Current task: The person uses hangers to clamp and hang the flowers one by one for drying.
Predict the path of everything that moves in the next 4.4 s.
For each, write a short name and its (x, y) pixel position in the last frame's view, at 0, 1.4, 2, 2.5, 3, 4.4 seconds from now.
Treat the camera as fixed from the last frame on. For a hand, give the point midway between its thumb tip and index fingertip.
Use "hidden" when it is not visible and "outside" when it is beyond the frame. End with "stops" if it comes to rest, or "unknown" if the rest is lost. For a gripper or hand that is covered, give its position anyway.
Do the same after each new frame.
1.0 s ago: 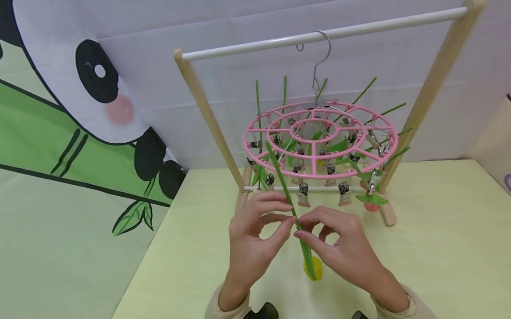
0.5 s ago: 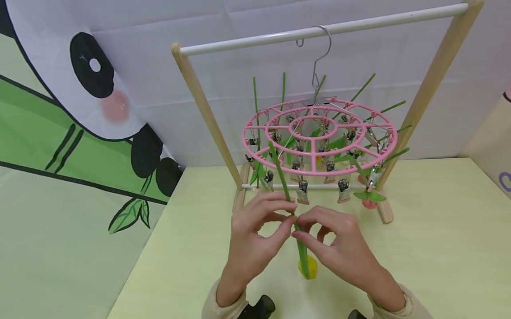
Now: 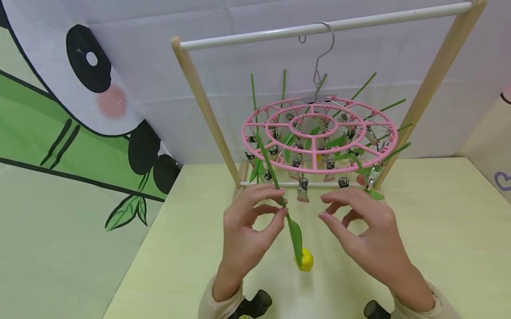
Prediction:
yellow tulip with green stem: (288, 218) (282, 213) (281, 211) (278, 208) (279, 207) hidden
metal clip with pink tip: (343, 183) (340, 190) (333, 201) (338, 197) (341, 194) hidden
left hand: (277, 203) (274, 202) (273, 201) (269, 196) (270, 193) unknown
right hand: (314, 209) (334, 193) (335, 198) (346, 194) (346, 192) unknown

